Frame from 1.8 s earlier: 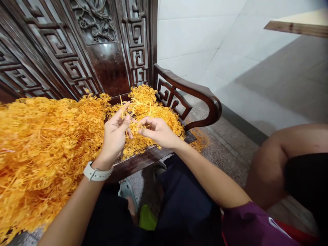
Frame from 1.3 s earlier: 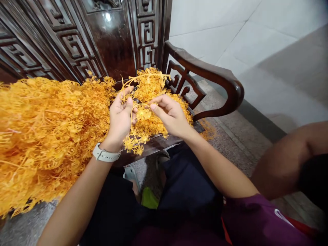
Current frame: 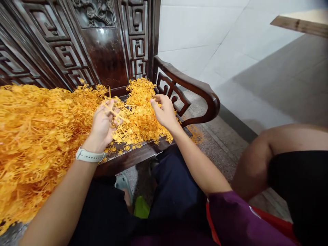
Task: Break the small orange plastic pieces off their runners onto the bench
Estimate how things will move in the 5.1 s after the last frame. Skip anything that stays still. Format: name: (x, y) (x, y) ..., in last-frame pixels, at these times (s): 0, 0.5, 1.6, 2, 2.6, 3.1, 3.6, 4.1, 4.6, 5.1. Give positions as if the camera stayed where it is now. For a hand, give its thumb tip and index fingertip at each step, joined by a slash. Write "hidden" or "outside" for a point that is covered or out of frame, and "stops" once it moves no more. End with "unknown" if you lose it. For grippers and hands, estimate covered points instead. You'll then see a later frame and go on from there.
orange plastic branching runner: (115, 113) (120, 117) (127, 114) (105, 94) (115, 97) (110, 99) (96, 91) (117, 103) (89, 93) (66, 85)
left hand: (114, 103)/(115, 103) (122, 104)/(122, 103) (126, 110)/(116, 116) (116, 108)/(112, 104) (133, 108)/(124, 104) (120, 106)/(113, 107) (118, 103)/(104, 95) (114, 101)/(115, 107) (105, 107)/(106, 112) (91, 104)/(87, 109)
right hand: (150, 101)/(151, 100) (126, 110)/(130, 116) (131, 117)/(138, 118) (149, 107)/(149, 106) (136, 105)/(137, 111) (148, 104)/(152, 112) (130, 106)/(131, 114) (131, 104)/(134, 112) (142, 104)/(144, 107) (137, 104)/(140, 105)

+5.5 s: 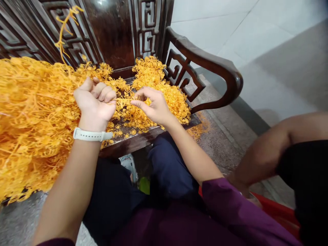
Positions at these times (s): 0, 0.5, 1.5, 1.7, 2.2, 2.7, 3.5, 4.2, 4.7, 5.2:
orange plastic branching runner: (71, 63) (69, 52) (114, 62) (124, 65) (137, 71) (133, 67) (154, 81) (178, 118) (119, 45) (79, 59)
left hand: (91, 77)/(92, 82) (70, 67)/(77, 72) (114, 69)/(122, 78) (121, 74)/(132, 83) (128, 71)/(139, 87) (130, 71)/(137, 85) (166, 96)/(165, 95) (160, 93)/(152, 106) (108, 37)/(107, 81) (67, 50)/(80, 82)
right hand: (131, 100)/(135, 103) (156, 86)/(154, 87) (136, 85)/(139, 103) (139, 86)/(143, 102) (143, 93)/(145, 100) (145, 89)/(147, 100) unknown

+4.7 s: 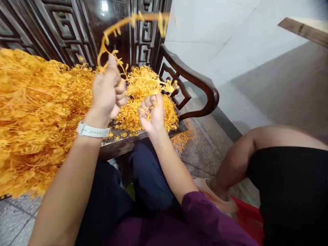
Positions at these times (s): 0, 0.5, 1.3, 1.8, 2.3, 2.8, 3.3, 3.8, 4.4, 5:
orange plastic branching runner: (117, 55) (77, 60) (90, 73) (83, 66) (57, 46) (107, 59) (136, 107) (131, 110) (138, 111) (91, 68)
left hand: (108, 46)/(102, 83) (66, 50)/(76, 81) (56, 53)/(81, 81) (45, 45)/(66, 71) (43, 40)/(61, 68) (110, 61)/(109, 84) (141, 104)/(132, 107) (138, 108)/(129, 109) (139, 100)/(133, 100) (99, 76)/(84, 74)
right hand: (165, 86)/(158, 105) (156, 93)/(149, 101) (127, 104)/(127, 117) (120, 122)/(121, 131) (113, 164)/(116, 167) (149, 102)/(146, 100) (151, 102)/(141, 100) (144, 105)/(137, 110) (146, 100)/(145, 109) (144, 113)/(143, 119)

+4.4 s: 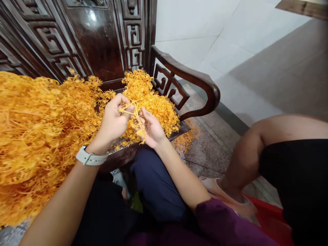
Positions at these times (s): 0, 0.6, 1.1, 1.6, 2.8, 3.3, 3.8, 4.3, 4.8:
orange plastic branching runner: (134, 118) (79, 79) (91, 78) (105, 99) (95, 132) (89, 118) (125, 116) (127, 115) (131, 113)
left hand: (134, 107)/(127, 107) (88, 86)/(72, 86) (91, 81)/(85, 90) (104, 106)/(95, 107) (121, 122)/(110, 131) (116, 120)/(105, 131) (126, 109)/(118, 116) (126, 111)/(124, 101) (137, 107)/(127, 103)
right hand: (142, 105)/(142, 114) (141, 120)/(140, 127) (132, 100)/(132, 99) (127, 78)/(121, 84) (119, 96)/(126, 107) (126, 96)/(134, 107) (138, 82)/(135, 96) (131, 89)/(134, 101) (129, 89)/(132, 101)

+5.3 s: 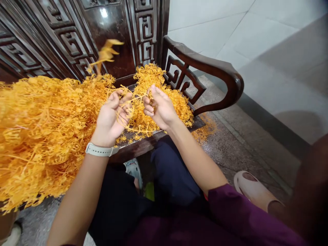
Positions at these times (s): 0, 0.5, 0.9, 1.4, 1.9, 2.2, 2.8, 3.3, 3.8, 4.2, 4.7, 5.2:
orange plastic branching runner: (120, 89) (100, 83) (99, 77) (108, 84) (126, 90) (114, 94) (148, 93) (117, 84) (131, 80) (146, 106) (247, 100) hidden
left hand: (119, 92)/(119, 93) (102, 82)/(105, 86) (101, 75)/(105, 82) (110, 78)/(115, 87) (127, 82)/(132, 90) (116, 82)/(120, 91) (151, 95)/(143, 107) (113, 82)/(119, 96) (133, 89)/(141, 94) (138, 95)/(144, 105) (145, 105)/(146, 111) (117, 101)/(120, 102)
right hand: (151, 79)/(151, 95) (153, 80)/(158, 99) (158, 83)/(167, 99) (179, 80)/(172, 91) unknown

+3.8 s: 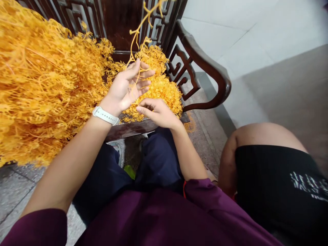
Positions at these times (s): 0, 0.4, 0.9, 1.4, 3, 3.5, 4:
orange plastic branching runner: (139, 46) (149, 82) (230, 103) hidden hidden hidden hidden
orange plastic runner full of small pieces: hidden hidden hidden hidden (119, 59) (110, 16) (109, 21)
left hand: (139, 59)/(146, 68) (143, 69)/(145, 83) (146, 83)/(145, 89) (113, 72)/(116, 75) (131, 59)/(127, 62) outside outside
right hand: (136, 109)/(140, 113) (177, 108)/(173, 116) (202, 128)/(204, 135) unknown

